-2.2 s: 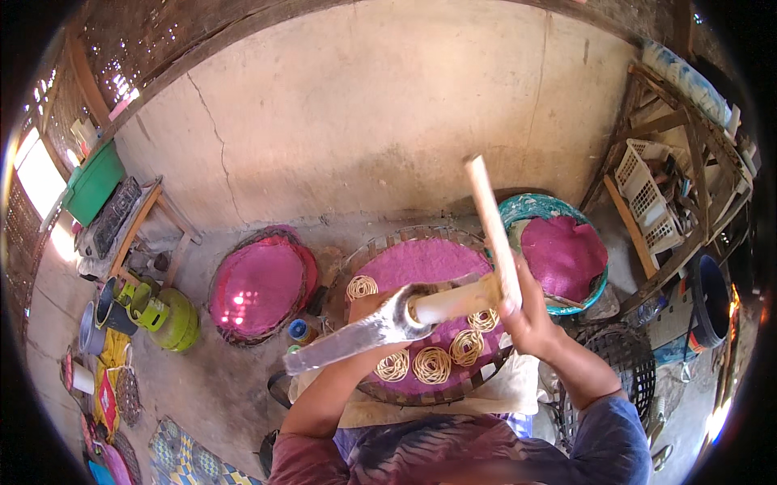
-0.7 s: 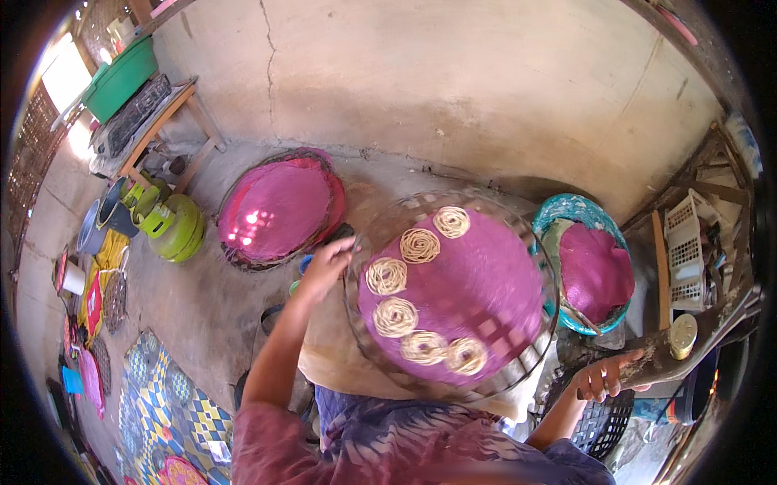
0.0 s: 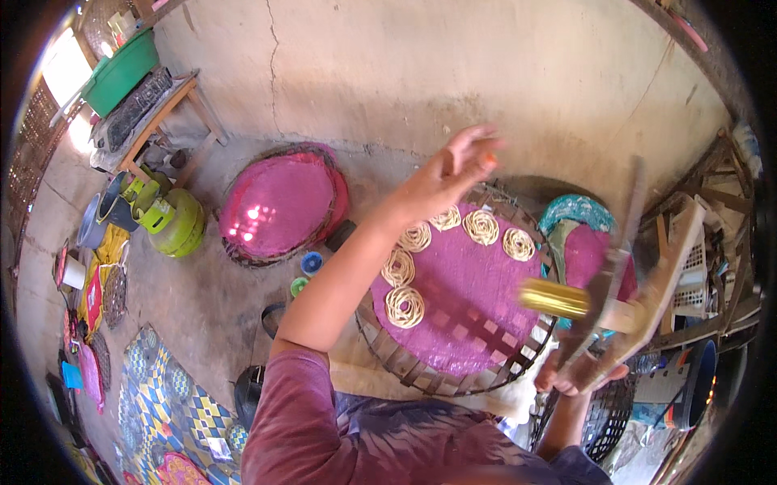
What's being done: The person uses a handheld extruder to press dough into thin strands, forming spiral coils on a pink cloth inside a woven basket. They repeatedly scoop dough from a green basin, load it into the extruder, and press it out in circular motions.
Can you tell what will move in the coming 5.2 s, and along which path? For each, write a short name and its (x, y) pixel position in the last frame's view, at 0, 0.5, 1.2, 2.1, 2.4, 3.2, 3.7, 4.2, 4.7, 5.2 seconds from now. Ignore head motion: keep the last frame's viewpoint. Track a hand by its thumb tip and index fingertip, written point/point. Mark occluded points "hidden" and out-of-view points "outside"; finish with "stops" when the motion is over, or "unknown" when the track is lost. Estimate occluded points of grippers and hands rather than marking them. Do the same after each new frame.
dark wooden extruder body with brass barrel: (597, 303) (496, 337) (475, 319) (474, 326) (477, 324) (522, 329) (526, 331) (516, 331) (387, 400) (372, 398)
pale wooden extruder plunger: (653, 303) (570, 299) (506, 284) (487, 293) (478, 278) (547, 301) (545, 310) (532, 301) (388, 433) (392, 430)
left hand: (486, 159)/(490, 129) (460, 120)/(550, 153) (370, 184)/(410, 179) (378, 206)/(378, 209) (345, 186)/(352, 193) (434, 188)/(468, 201) (454, 205)/(474, 221) (432, 207)/(442, 220) (205, 255)/(284, 405) (267, 307)/(338, 424)
right hand: (627, 373)/(562, 331) (611, 345)/(500, 367) (555, 325)/(522, 334) (526, 291)/(477, 310) (487, 309)/(463, 321) (595, 327)/(566, 348) (594, 339)/(567, 348) (554, 320)/(511, 328) (509, 322)/(506, 313) (501, 326)/(500, 317)

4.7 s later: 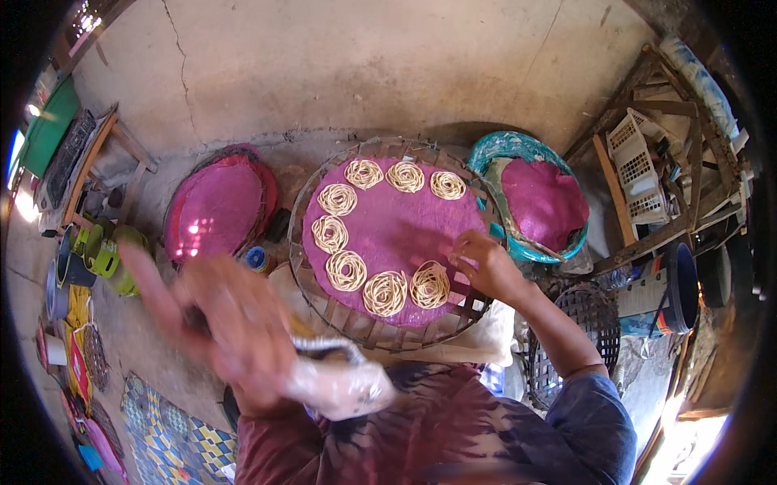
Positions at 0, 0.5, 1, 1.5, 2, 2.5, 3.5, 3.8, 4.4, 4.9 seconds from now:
dark wooden extruder body with brass barrel: (322, 349) (312, 354) (320, 357) (390, 182) (381, 170) (388, 176) (354, 179) (390, 210) (383, 218) (400, 226)
pale wooden extruder plunger: (334, 386) (342, 384) (342, 387) (417, 143) (380, 141) (392, 147) (366, 151) (398, 188) (387, 189) (408, 198)
left hand: (128, 240)/(220, 372) (190, 281)/(289, 391) (167, 278)/(267, 397) (262, 70)/(307, 65) (279, 109)/(297, 106) (283, 109)/(300, 106) (231, 103)/(244, 111) (276, 144)/(298, 143) (261, 143)/(281, 145) (290, 151)/(299, 164)
right hand: (458, 262)/(452, 254) (451, 268)/(447, 260) (468, 284)/(455, 273) (484, 167)/(447, 213) (421, 152)/(420, 169) (436, 153)/(444, 196) (411, 155)/(396, 186) (441, 179)/(434, 220) (443, 185)/(460, 232) (445, 177)/(405, 217)

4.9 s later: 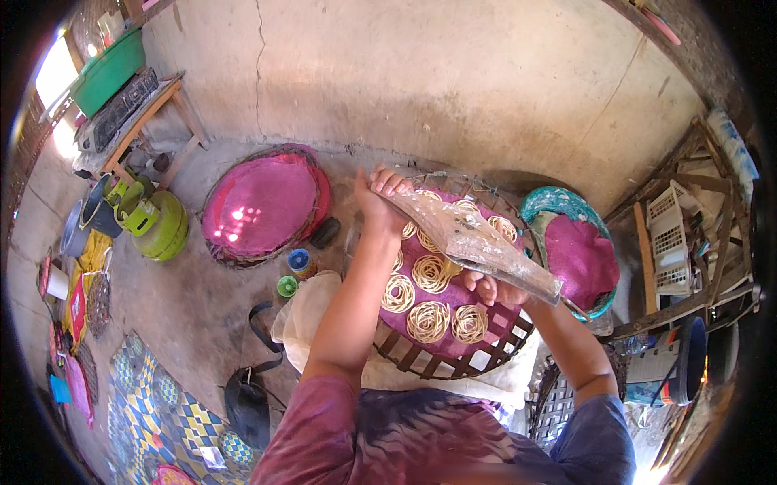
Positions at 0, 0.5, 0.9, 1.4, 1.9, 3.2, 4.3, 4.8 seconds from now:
dark wooden extruder body with brass barrel: (454, 261) (471, 261) (483, 262) (478, 262) (489, 277) (471, 333) (357, 107) (280, 133)
pale wooden extruder plunger: (467, 236) (452, 224) (492, 238) (494, 235) (505, 254) (476, 325) (494, 154) (316, 175)
thin dough-covered spatula: (577, 292) (577, 292) (577, 292) (577, 292) (577, 292) (577, 292) (577, 292) (549, 284)
left hand: (362, 165)/(370, 181) (325, 133)/(334, 155) (389, 173)/(411, 181) (385, 151)/(406, 166) (411, 174)/(412, 190) (467, 320)/(476, 303) (378, 103)/(393, 103) (306, 140)/(285, 119)
right hand: (504, 223)/(461, 253) (488, 237)/(455, 249) (533, 247)/(529, 284) (540, 243)/(538, 285) (559, 241)/(510, 273) (506, 255)/(484, 231) (558, 184)/(531, 174) (549, 290)/(549, 289)

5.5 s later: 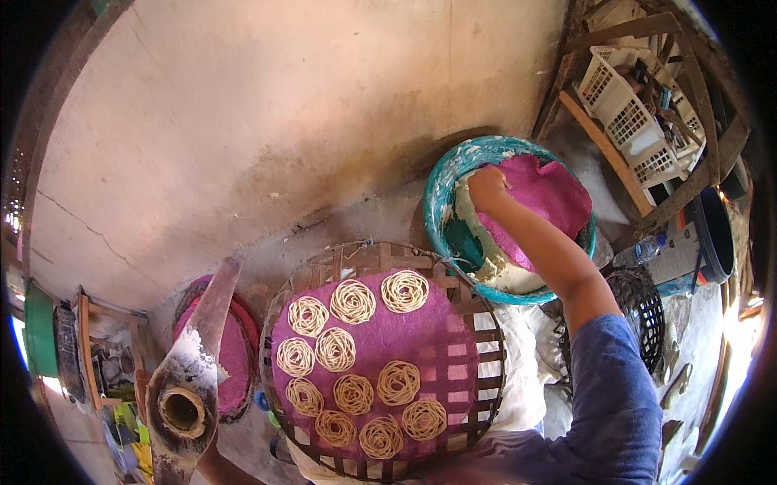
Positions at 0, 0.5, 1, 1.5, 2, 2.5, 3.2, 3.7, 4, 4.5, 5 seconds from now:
dark wooden extruder body with brass barrel: (182, 406) (210, 411) (285, 404) (288, 417) (254, 394) (212, 398) (239, 392) (251, 338) (214, 355) outside outside
pale wooden extruder plunger: (146, 394) (169, 395) (194, 428) (206, 450) (206, 448) (222, 461) (253, 464) (216, 425) (197, 440) (171, 460) (326, 464)
thin dough-covered spatula: (467, 182) (467, 216) (495, 282) (342, 413) (334, 474) (308, 448) (211, 370) (328, 335) (409, 255) (521, 269) (521, 269)
left hand: (194, 394)/(150, 375) (209, 399)/(184, 386) (286, 402)/(258, 392) (307, 419)/(265, 408) (265, 397)/(237, 378) (238, 394)/(214, 376) (274, 391)/(245, 370) (256, 339)/(237, 321) (228, 351)/(207, 339) unknown
right hand: (480, 191)/(481, 188) (478, 242)/(478, 239) (585, 306)/(567, 309) (448, 391)/(434, 366) (489, 467)/(430, 462) (484, 459)/(429, 452) (389, 430)/(313, 422) (384, 392)/(364, 364) (476, 339)/(458, 326) (527, 322)/(517, 312) (543, 308)/(540, 284)

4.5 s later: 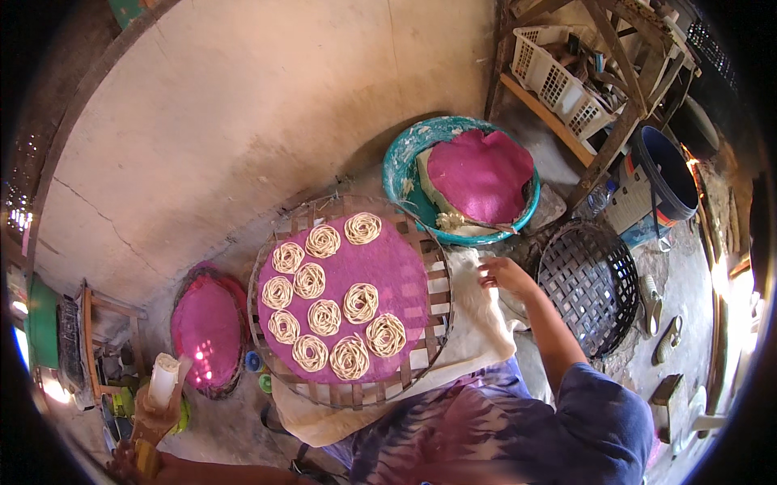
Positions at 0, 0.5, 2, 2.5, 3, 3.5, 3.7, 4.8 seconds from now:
dark wooden extruder body with brass barrel: (141, 461) (164, 395) (365, 346) (347, 245) (327, 238) (345, 239) (357, 232) (380, 226)
pale wooden extruder plunger: (160, 394) (294, 365) (369, 312) (357, 185) (327, 204) (344, 207) (357, 199) (385, 195)
left hand: (119, 437)/(114, 452) (172, 396)/(180, 393) (400, 365)/(390, 318) (212, 171)/(252, 139) (218, 215)/(238, 196) (230, 211)/(252, 201) (242, 203)/(260, 195) (260, 196)/(289, 181)
right hand: (486, 268)/(476, 262) (500, 256)/(495, 236) (431, 372)/(390, 293) (421, 173)/(409, 256) (352, 192)/(355, 211) (377, 200)/(415, 243) (393, 170)/(394, 223) (415, 184)/(439, 229)

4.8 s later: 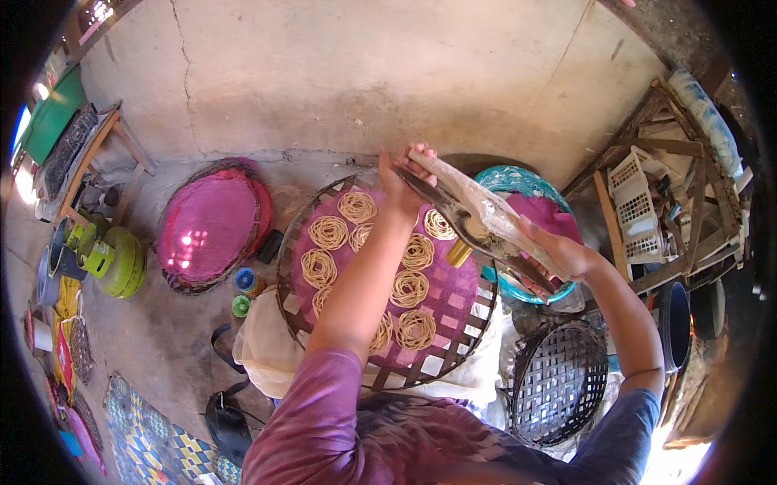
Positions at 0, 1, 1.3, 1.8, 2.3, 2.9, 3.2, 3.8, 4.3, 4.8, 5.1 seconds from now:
dark wooden extruder body with brass barrel: (471, 233) (482, 241) (471, 235) (464, 247) (484, 278) (485, 282) (482, 283) (176, 295) (215, 412) (405, 266) (554, 162)
pale wooden extruder plunger: (492, 211) (500, 225) (480, 215) (485, 229) (499, 255) (501, 266) (494, 261) (182, 264) (221, 389) (436, 238) (595, 162)
left hand: (374, 136)/(412, 143) (391, 143)/(411, 154) (370, 147)/(393, 152) (368, 129)/(405, 141) (390, 170)/(415, 174) (402, 171)/(415, 187) (390, 176)/(399, 195) (54, 334)/(75, 330) (76, 373)/(82, 367) (191, 179)/(200, 161) (207, 267)/(185, 280)
right hand: (523, 218)/(510, 264) (539, 219)/(493, 246) (494, 237)/(464, 247) (533, 248)/(504, 284) (535, 271)/(528, 314) (547, 272)/(516, 309) (510, 273)/(472, 287) (528, 271)/(534, 244) (531, 285)/(530, 256) (442, 329)/(441, 303) (543, 253)/(547, 241)

